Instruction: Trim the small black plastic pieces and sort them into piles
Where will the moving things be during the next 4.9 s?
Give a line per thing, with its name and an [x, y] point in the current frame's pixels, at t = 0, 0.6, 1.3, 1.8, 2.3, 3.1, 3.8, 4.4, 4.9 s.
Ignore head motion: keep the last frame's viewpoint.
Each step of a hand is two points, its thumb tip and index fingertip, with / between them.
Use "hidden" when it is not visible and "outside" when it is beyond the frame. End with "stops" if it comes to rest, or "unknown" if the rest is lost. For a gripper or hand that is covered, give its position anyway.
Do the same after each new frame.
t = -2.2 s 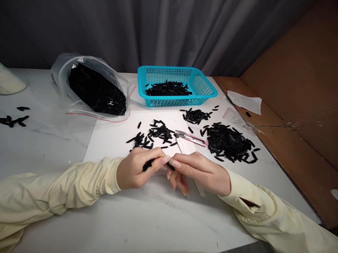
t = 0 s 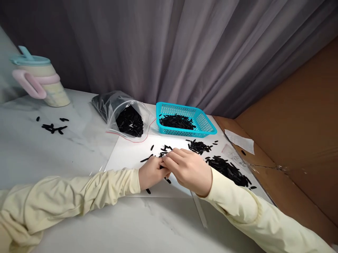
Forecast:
small black plastic piece: hidden [183, 170] [185, 166] [188, 163] [188, 165] [182, 172] stops
left hand: [168, 169]/[163, 177] [179, 168]/[179, 179] [174, 160]/[179, 166] [174, 160]/[179, 167] [176, 162]/[177, 168] [179, 172]/[178, 180] [179, 170]/[174, 181] [179, 170]/[181, 174] [179, 171]/[180, 174]
right hand: [168, 163]/[165, 166] [189, 169]/[180, 167] [190, 168]/[184, 163] [191, 164]/[187, 158] [189, 172]/[184, 161] [184, 176]/[184, 176] [185, 176]/[181, 172] [187, 176]/[181, 171] [189, 176]/[184, 178]

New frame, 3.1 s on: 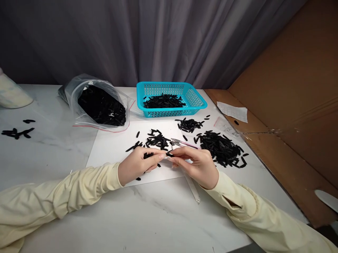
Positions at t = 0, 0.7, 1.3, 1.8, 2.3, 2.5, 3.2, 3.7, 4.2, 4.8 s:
bunch of small black plastic pieces: [148, 155] [147, 154] [147, 153] [147, 153] [147, 154] [147, 154] [150, 154] [154, 159] [153, 162] [152, 163]
left hand: [165, 154]/[167, 163] [165, 153]/[162, 165] [165, 153]/[169, 156] [165, 154]/[169, 157] [165, 154]/[164, 163] [165, 154]/[163, 163] [166, 154]/[169, 161] [170, 164]/[157, 171] [171, 165]/[166, 174] [170, 168]/[156, 174]
right hand: [171, 158]/[171, 158] [172, 158]/[168, 154] [175, 157]/[168, 154] [177, 157]/[171, 160] [173, 160]/[172, 159] [171, 161]/[171, 161] [194, 135]/[191, 140] [163, 152]/[166, 156] [171, 156]/[173, 157] [174, 159]/[171, 159]

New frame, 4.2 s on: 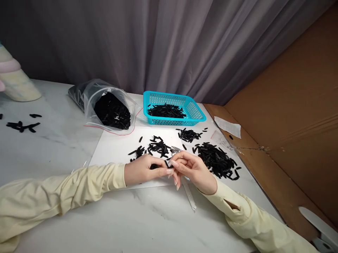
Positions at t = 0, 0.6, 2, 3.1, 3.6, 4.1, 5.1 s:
bunch of small black plastic pieces: [155, 167] [154, 167] [151, 157] stops
small black plastic piece: [167, 164] [170, 167] [171, 158] [171, 162] stops
left hand: [172, 171]/[165, 180] [171, 174]/[157, 179] [166, 156]/[162, 166] [169, 160]/[166, 170] [168, 159]/[165, 170] [167, 160]/[166, 169] [166, 162]/[167, 165]
right hand: [173, 162]/[174, 164] [176, 166]/[172, 165] [174, 165]/[173, 158] [176, 163]/[171, 163] [175, 165]/[171, 168] [173, 164]/[172, 171] [173, 166]/[168, 167]

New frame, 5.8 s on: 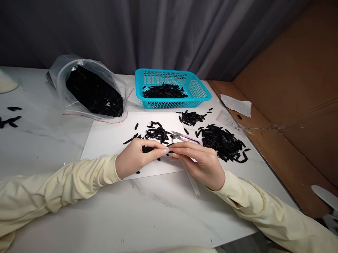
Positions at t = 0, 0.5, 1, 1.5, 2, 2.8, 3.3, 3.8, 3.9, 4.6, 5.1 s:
small black plastic piece: [170, 149] [179, 78] hidden hidden hidden hidden hidden hidden hidden hidden hidden
small black plastic piece: hidden hidden hidden hidden [162, 144] [170, 149] [168, 147] stops
left hand: [168, 150]/[168, 155] [167, 146]/[168, 154] [160, 154]/[158, 155] [163, 155]/[168, 155] [168, 153]/[157, 164] [166, 147]/[167, 157] [165, 144]/[165, 154] [167, 146]/[164, 152] [167, 145]/[164, 151] [165, 143]/[164, 150] [165, 142]/[163, 151]
right hand: [176, 154]/[167, 153] [183, 87]/[176, 86] [145, 148]/[150, 152] [145, 148]/[147, 153] [164, 142]/[167, 147] [176, 146]/[177, 152] [173, 148]/[174, 153] [174, 145]/[172, 150] stops

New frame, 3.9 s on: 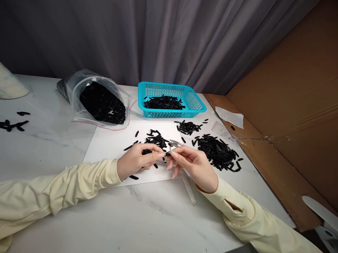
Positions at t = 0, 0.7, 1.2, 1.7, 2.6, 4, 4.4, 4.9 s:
bunch of small black plastic pieces: [147, 152] [146, 151] [146, 151] [147, 152] [146, 151] [149, 159] [149, 157] [148, 155]
left hand: [165, 153]/[162, 158] [163, 150]/[162, 157] [163, 150]/[161, 158] [165, 150]/[163, 163] [165, 150]/[162, 161] [164, 165]/[161, 158] [167, 160]/[166, 159] [166, 156]/[167, 165]
right hand: [171, 153]/[169, 157] [172, 152]/[170, 159] [172, 151]/[170, 158] [174, 156]/[171, 159] [173, 155]/[170, 159] [152, 155]/[150, 157] [173, 153]/[175, 157] [172, 153]/[174, 159]

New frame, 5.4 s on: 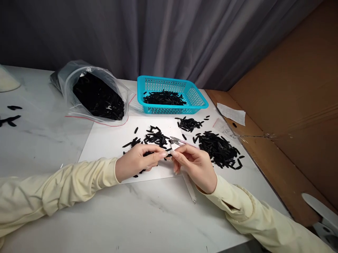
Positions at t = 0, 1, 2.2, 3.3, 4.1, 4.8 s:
small black plastic piece: [168, 155] [169, 150] [169, 151] [177, 93] hidden hidden
left hand: [167, 154]/[167, 162] [165, 148]/[164, 160] [165, 149]/[167, 160] [167, 153]/[167, 158] [164, 159]/[162, 151] [169, 152]/[163, 159]
right hand: [172, 152]/[174, 160] [176, 152]/[171, 163] [176, 156]/[172, 159] [181, 99]/[176, 100] [144, 149]/[147, 154] [169, 158]/[168, 156]

